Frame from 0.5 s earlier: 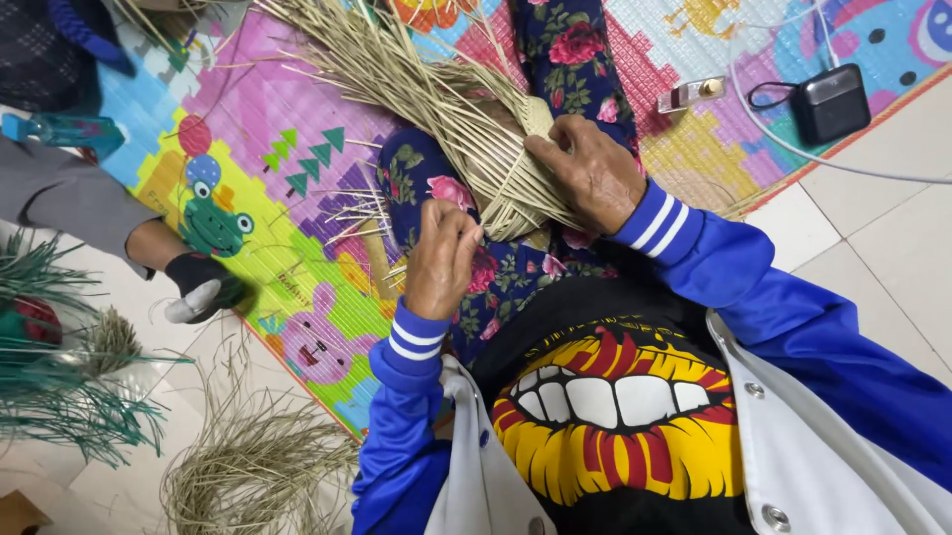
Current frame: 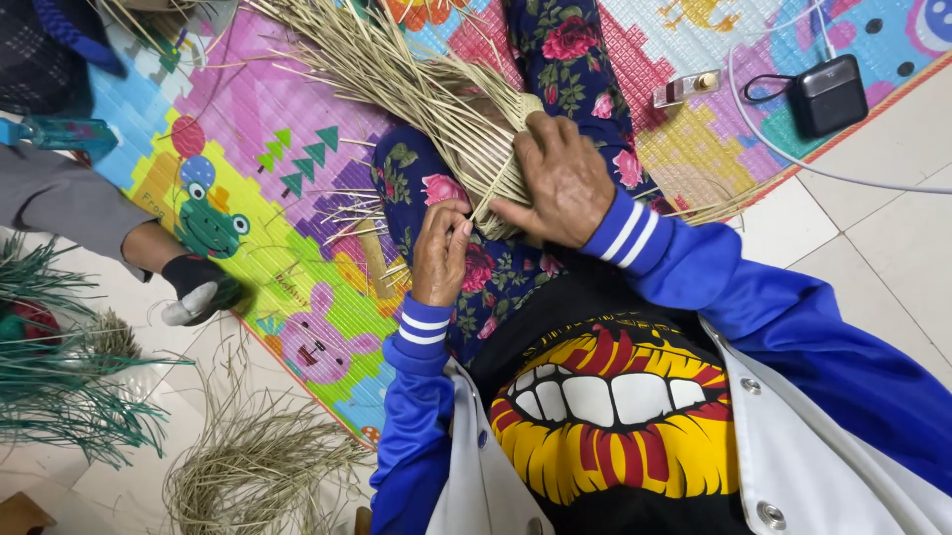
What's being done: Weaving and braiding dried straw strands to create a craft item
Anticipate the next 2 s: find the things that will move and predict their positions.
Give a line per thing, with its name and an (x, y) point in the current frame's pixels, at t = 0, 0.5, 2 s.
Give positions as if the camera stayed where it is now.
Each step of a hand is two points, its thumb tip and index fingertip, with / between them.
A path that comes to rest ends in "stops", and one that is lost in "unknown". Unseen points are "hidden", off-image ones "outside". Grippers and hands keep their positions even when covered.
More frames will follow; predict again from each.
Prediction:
left hand: (470, 222)/(467, 232) (470, 226)/(469, 237) (350, 175)/(337, 172)
right hand: (491, 195)/(522, 143) (495, 195)/(517, 142) (476, 222)/(480, 217)

